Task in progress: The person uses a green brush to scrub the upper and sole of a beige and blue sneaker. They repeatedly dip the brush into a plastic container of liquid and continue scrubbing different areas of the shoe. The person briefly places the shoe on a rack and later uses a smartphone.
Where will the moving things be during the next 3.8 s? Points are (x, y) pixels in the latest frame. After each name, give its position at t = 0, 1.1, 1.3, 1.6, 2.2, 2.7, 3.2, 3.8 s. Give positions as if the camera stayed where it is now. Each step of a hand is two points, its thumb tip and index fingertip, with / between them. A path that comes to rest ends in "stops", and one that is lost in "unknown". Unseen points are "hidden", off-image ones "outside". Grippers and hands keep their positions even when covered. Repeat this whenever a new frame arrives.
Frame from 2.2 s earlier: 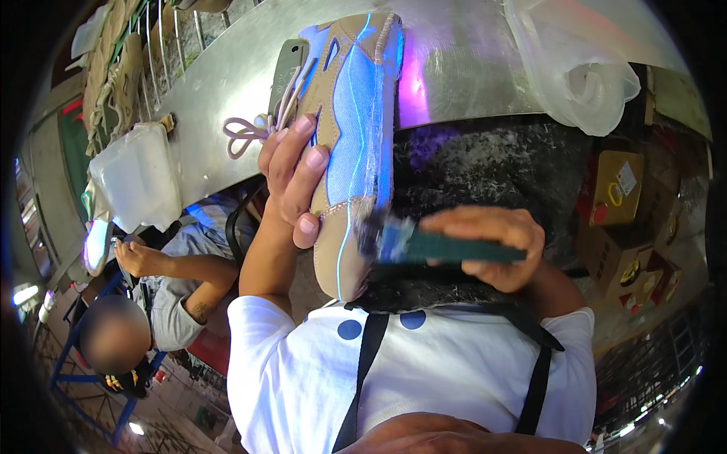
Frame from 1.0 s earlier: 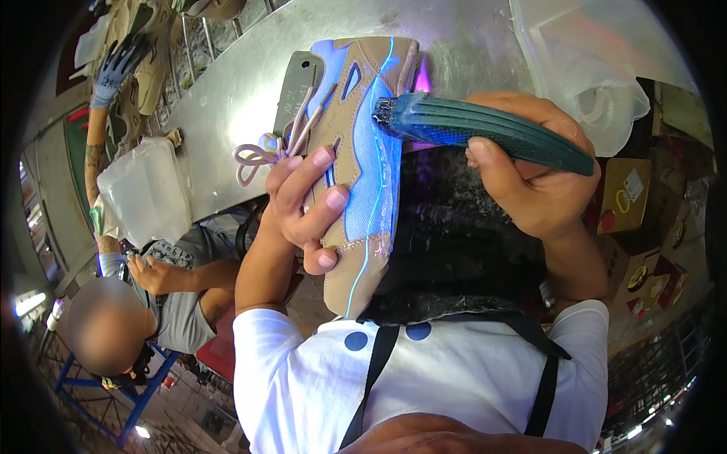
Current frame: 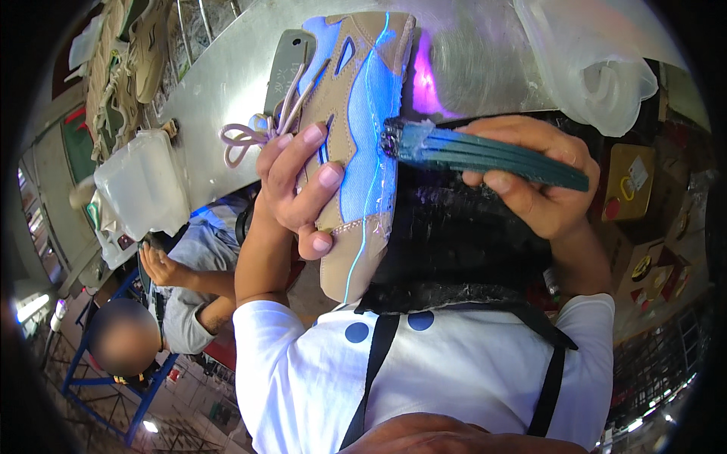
beige and blue sneaker: (354, 150) (381, 180) (389, 185) (404, 197) (434, 183) (510, 87) outside outside
green brush: (483, 153) (499, 300) (508, 312) (517, 338) (527, 408) hidden hidden hidden
left hand: (342, 221)/(332, 221) (369, 199)/(367, 195) (374, 184)/(372, 194) (378, 161)/(377, 182) (393, 124)/(400, 51) (440, 102)/outside (386, 109)/outside (333, 145)/outside
right hand: (493, 171)/(480, 135) (501, 308)/(510, 277) (512, 315)/(516, 291) (522, 345)/(532, 321) (520, 423)/(557, 406) unknown

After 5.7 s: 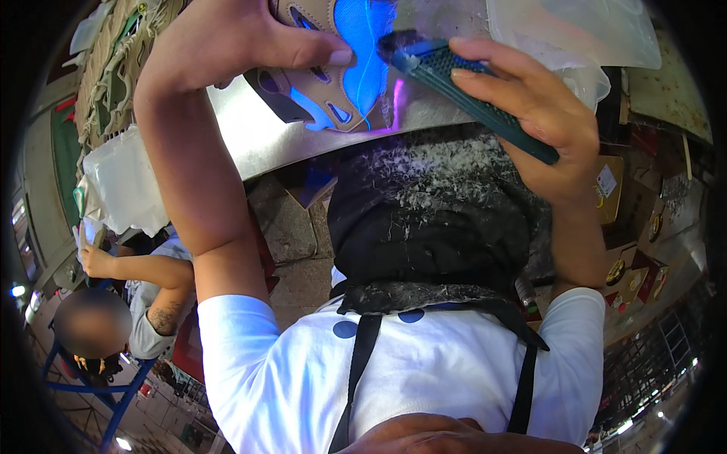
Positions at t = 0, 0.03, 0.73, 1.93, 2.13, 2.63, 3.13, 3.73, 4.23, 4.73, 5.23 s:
beige and blue sneaker: (335, 66) (335, 66) (326, 49) (342, 117) (379, 128) (368, 139) (356, 143) (345, 141) (348, 144) (339, 140) (327, 123)
green brush: (466, 91) (465, 96) (518, 58) (574, 160) (519, 47) (584, 140) (524, 234) (515, 250) (520, 245) (537, 268) (572, 254)
left hand: (337, 57)/outside (334, 58)/outside (324, 82)/(323, 4) (278, 145)/(252, 26) (316, 148)/(316, 19) (311, 191)/(315, 17) (316, 187)/(287, 18) (302, 160)/(286, 10) (287, 141)/(292, 24) (266, 117)/(274, 32) (230, 90)/(279, 48)
right hand: (488, 107)/(468, 76) (487, 109)/(466, 75) (556, 101)/(506, 56) (612, 152)/(578, 132) (578, 88)/(531, 50) (594, 167)/(597, 85) (530, 267)/(535, 209) (513, 274)/(521, 231) (523, 282)/(521, 221) (532, 318)/(535, 236) (577, 269)/(560, 196)

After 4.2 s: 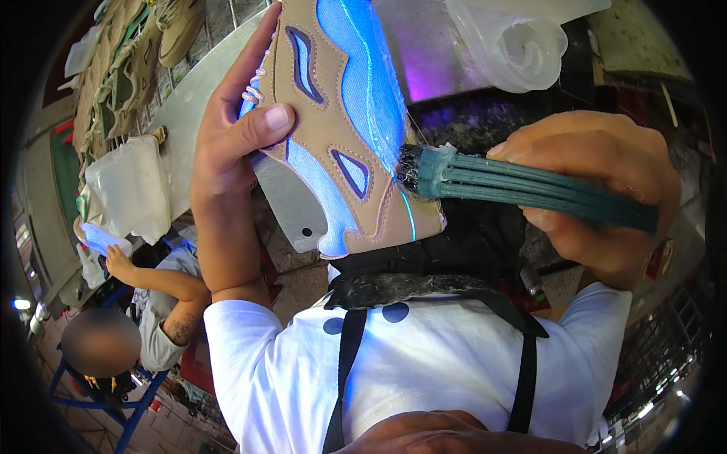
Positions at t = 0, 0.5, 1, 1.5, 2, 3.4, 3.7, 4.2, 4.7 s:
beige and blue sneaker: (346, 125) (336, 128) (322, 121) (294, 100) (277, 147) (110, 103) (110, 93) outside outside
green brush: (525, 184) (543, 179) (557, 142) (614, 101) (575, 71) hidden hidden hidden hidden
left hand: (289, 108)/(287, 18) (268, 96)/(271, 26) (233, 75)/(276, 41) (224, 113)/(283, 98) (264, 173)/(347, 167) (214, 144)/(197, 83) (198, 68)/(183, 19) outside outside
right hand: (534, 223)/(521, 159) (553, 240)/(535, 155) (583, 177)/(546, 100) unknown

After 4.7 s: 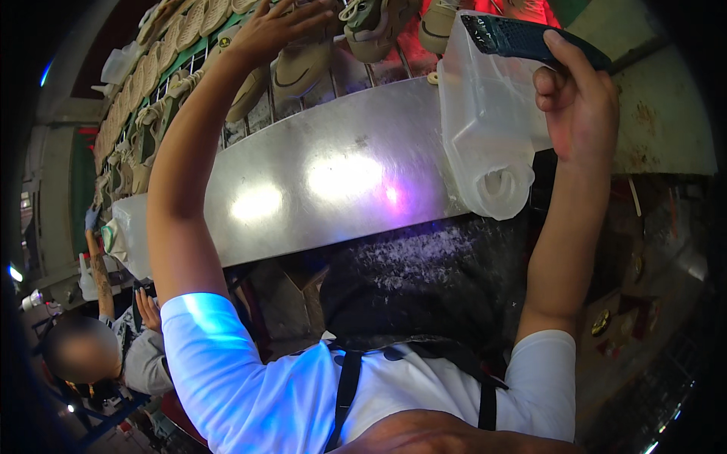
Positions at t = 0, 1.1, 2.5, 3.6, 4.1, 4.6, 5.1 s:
green brush: (534, 41) (536, 200) (517, 206) (511, 175) stops
left hand: (289, 35)/(326, 12) (364, 144)/(359, 143) (353, 138)/(347, 142) (341, 128)/(337, 136) (341, 131)/(337, 137) (345, 135)/(339, 140) (348, 132)/(342, 137)
right hand: (563, 44)/(544, 35) (532, 212)/(534, 180) (512, 210)/(523, 181) (545, 129)/(552, 102) (571, 152)/(571, 127) (587, 202)/(581, 198) (569, 189)/(567, 178)

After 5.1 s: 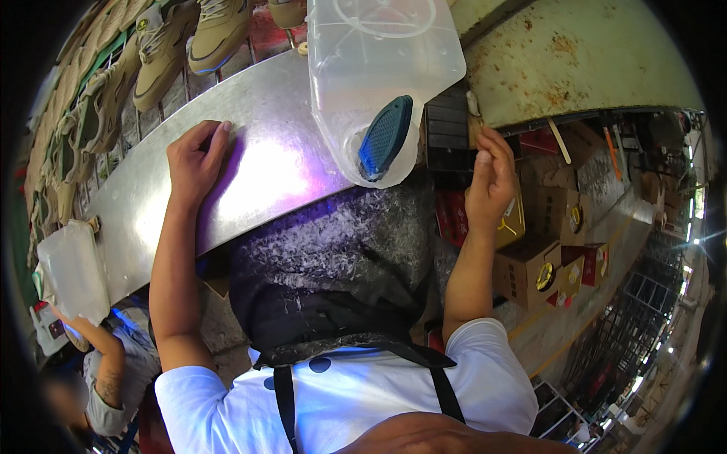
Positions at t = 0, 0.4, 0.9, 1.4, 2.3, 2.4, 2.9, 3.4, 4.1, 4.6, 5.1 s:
beige and blue sneaker: (70, 148) (70, 148) (70, 148) (70, 148) (70, 148) (70, 148) (70, 148) (78, 118) hidden (123, 159) (117, 150)
green brush: (385, 137) (385, 137) (385, 137) (385, 137) (385, 137) (385, 137) (385, 137) (385, 137) (399, 155) (411, 159) (425, 151)
left hand: (226, 125)/(223, 132) (228, 124)/(225, 131) (228, 125)/(225, 132) (228, 127)/(225, 132) (232, 131)/(231, 132) (236, 131)/(235, 132) (103, 76)/(101, 72) (119, 75)/(110, 56) unknown
right hand: (484, 151)/(480, 139) (471, 148)/(474, 133) (464, 152)/(461, 141) (459, 162)/(452, 150) (444, 206)/(440, 199) (453, 199)/(449, 189) (439, 143)/(457, 102) (433, 170)/(467, 115) (409, 171)/(414, 131) (403, 150)/(420, 140) (417, 143)/(421, 135)

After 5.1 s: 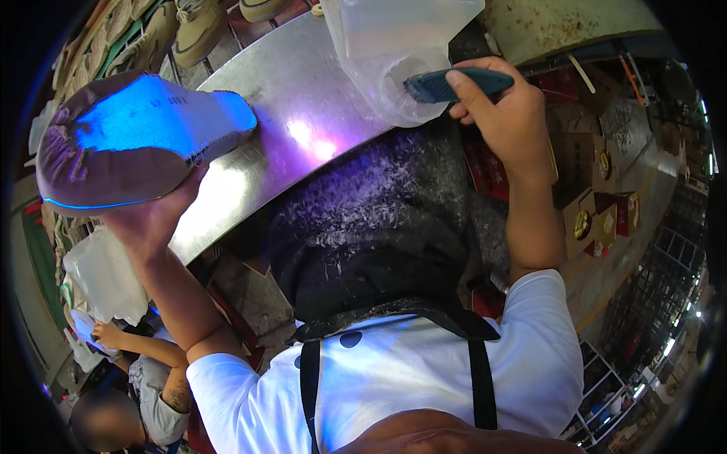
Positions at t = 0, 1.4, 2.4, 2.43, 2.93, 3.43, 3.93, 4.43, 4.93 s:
beige and blue sneaker: (139, 138) (263, 217) (254, 219) (254, 218) (257, 215) (262, 216) (256, 216) (254, 216) (262, 218)
green brush: (458, 85) (298, 246) (300, 172) (299, 168) (290, 135) (289, 127) (298, 165) (309, 214) (313, 263)
left hand: (196, 164)/(141, 117) (260, 253)/(215, 264) (264, 251)/(216, 269) (262, 260)/(218, 266) (267, 243)/(225, 265) (270, 269)/(248, 269) (264, 245)/(225, 272) (260, 242)/(226, 266) (260, 240)/(232, 252)
right hand: (448, 81)/(450, 74) (343, 264)/(313, 229) (319, 189)/(316, 170) (318, 184)/(313, 167) (296, 150)/(298, 126) (295, 133)/(294, 111) (324, 179)/(310, 154) (337, 230)/(327, 213) (352, 277)/(339, 248)

